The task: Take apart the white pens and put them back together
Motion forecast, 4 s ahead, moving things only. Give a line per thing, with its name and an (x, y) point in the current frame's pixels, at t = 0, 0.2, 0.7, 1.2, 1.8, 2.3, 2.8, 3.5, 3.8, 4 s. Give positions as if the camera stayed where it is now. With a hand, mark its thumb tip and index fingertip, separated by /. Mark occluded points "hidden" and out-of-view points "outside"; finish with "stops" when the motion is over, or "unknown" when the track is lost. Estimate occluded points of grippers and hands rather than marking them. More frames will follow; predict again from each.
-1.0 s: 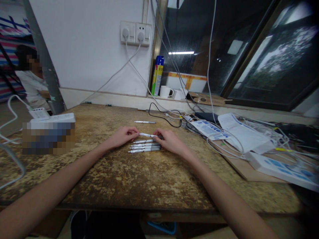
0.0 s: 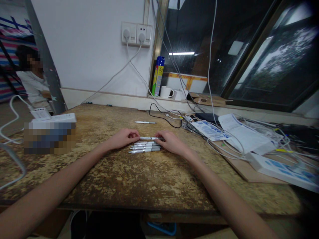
white pen with grey grip: (145, 122) (145, 122) (145, 122) (145, 122) (145, 122) (145, 122) (145, 122) (145, 122) (149, 122) (154, 123)
left hand: (141, 139)/(140, 141) (140, 140)/(137, 142) (139, 143)/(137, 141) (137, 156)/(144, 140) (132, 154)/(141, 138) (133, 154)/(140, 137) (134, 153)/(140, 138) (141, 122)/(141, 120) (147, 121)/(147, 122) (149, 124)/(150, 123)
right hand: (155, 140)/(155, 140) (156, 140)/(155, 139) (156, 139)/(154, 140) (156, 139)/(154, 141) (161, 136)/(162, 143) (158, 138)/(159, 143) (158, 137)/(159, 143) (159, 137)/(157, 139) (161, 133)/(159, 135) (162, 127)/(160, 125)

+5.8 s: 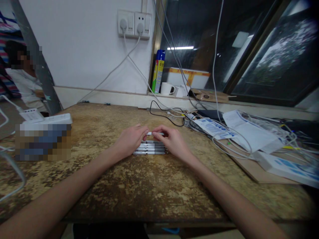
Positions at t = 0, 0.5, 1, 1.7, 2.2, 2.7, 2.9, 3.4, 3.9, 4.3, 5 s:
white pen with grey grip: (151, 133) (149, 129) (141, 126) (135, 124) (135, 125) (136, 125) (138, 124) (137, 124) (137, 125) (138, 126) (141, 127)
left hand: (147, 133)/(145, 139) (145, 130)/(149, 133) (144, 127)/(148, 127) (140, 124)/(141, 122) (140, 125)/(142, 123) (142, 125)/(143, 124) (142, 126)/(144, 123) (142, 125)/(144, 124) (141, 126)/(144, 124) (142, 126)/(145, 125) (144, 129)/(147, 127)
right hand: (153, 133)/(152, 135) (157, 130)/(156, 128) (165, 123)/(163, 124) (171, 117)/(169, 129) (165, 121)/(165, 124) (166, 121)/(164, 127) (169, 118)/(166, 129) (169, 119)/(167, 124) (166, 124)/(166, 123) (165, 123)/(165, 127) (163, 124)/(163, 129)

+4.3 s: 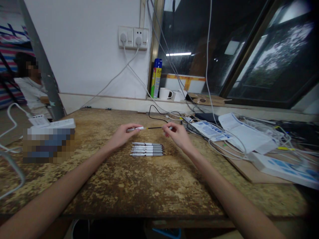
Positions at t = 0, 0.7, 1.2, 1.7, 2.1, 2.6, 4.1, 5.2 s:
white pen with grey grip: (137, 129) (140, 130) (142, 133) (140, 130) (145, 131) (147, 135) (144, 133) (141, 131)
left hand: (141, 129)/(144, 128) (143, 132)/(146, 130) (145, 134)/(148, 133) (143, 131)/(145, 130) (146, 133)/(148, 131) (149, 136)/(151, 135) (146, 134)/(147, 134) (143, 126)/(143, 127)
right hand: (163, 127)/(163, 130) (161, 127)/(161, 132) (156, 132)/(156, 137) (164, 126)/(161, 126) (159, 129)/(157, 128) (156, 130)/(153, 133) (156, 132)/(157, 138) (149, 135)/(149, 145)

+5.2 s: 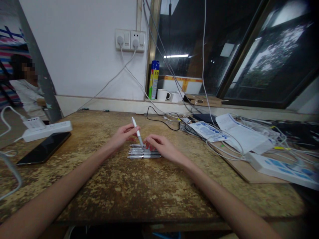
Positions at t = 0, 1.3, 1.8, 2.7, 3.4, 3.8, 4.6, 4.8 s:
white pen with grey grip: (138, 133) (168, 132) (169, 131) (170, 130) (171, 129) (170, 132) (158, 149) (154, 142)
left hand: (140, 128)/(141, 130) (136, 133)/(138, 135) (136, 134)/(138, 136) (138, 136)/(139, 138) (137, 136)/(139, 139) (139, 134)/(142, 134) (149, 143)/(149, 141) (143, 137)/(143, 137)
right hand: (147, 138)/(147, 148) (181, 116)/(180, 123) (183, 115)/(181, 121) (183, 115)/(181, 119) (184, 115)/(182, 118) (178, 113)/(177, 120) (148, 137)/(150, 142) (152, 136)/(153, 141)

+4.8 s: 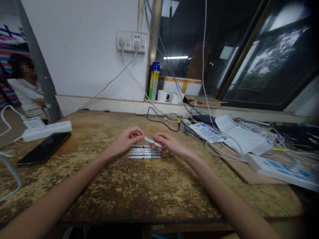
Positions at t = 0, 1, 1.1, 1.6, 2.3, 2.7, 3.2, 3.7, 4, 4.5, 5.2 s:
white pen with grey grip: (145, 146) (145, 146) (145, 146) (146, 145) (146, 133) stops
white pen with grey grip: (155, 143) (145, 144) (145, 144) (145, 143) (146, 132) stops
white pen with grey grip: (145, 157) (145, 157) (145, 157) (146, 155) (146, 141) stops
white pen with grey grip: (145, 155) (145, 155) (145, 155) (146, 152) (146, 139) stops
white pen with grey grip: (145, 152) (145, 152) (145, 152) (146, 150) (146, 137) stops
white pen with grey grip: (144, 149) (144, 149) (144, 149) (145, 148) (146, 135) stops
left hand: (145, 137)/(144, 138) (135, 135)/(136, 139) (135, 133)/(137, 136) (137, 136)/(139, 133) (136, 127)/(139, 126) (129, 131)/(132, 133) (129, 134)/(132, 136) (128, 134)/(131, 135) (117, 129)/(120, 128) (95, 130)/(87, 125) (105, 127)/(106, 123)
right hand: (153, 137)/(154, 142) (160, 138)/(159, 144) (159, 138)/(158, 143) (156, 140)/(153, 137) (155, 129)/(153, 127) (166, 135)/(162, 135) (163, 138)/(159, 139) stops

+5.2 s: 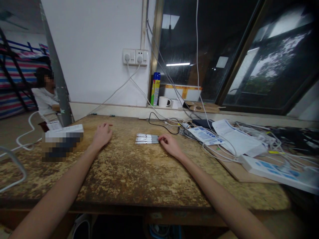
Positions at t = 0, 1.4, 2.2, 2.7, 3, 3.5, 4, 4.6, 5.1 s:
white pen with grey grip: (148, 143) (148, 143) (150, 143) (150, 142) (149, 142) (149, 143) (149, 144) (144, 138) (143, 138)
left hand: (112, 130)/(113, 127) (145, 143)/(148, 142) (148, 144)/(148, 144) (147, 141)/(147, 143) (147, 141)/(147, 144) (147, 142)/(147, 146) (148, 143)/(145, 150) (145, 139)/(150, 137) (144, 138)/(148, 137)
right hand: (162, 141)/(158, 141) (155, 142)/(154, 143) (156, 143)/(156, 149) (153, 143)/(153, 142) (152, 143)/(152, 144) (151, 144)/(151, 145) (151, 143)/(152, 146) (159, 138)/(157, 136) (161, 134)/(160, 139)

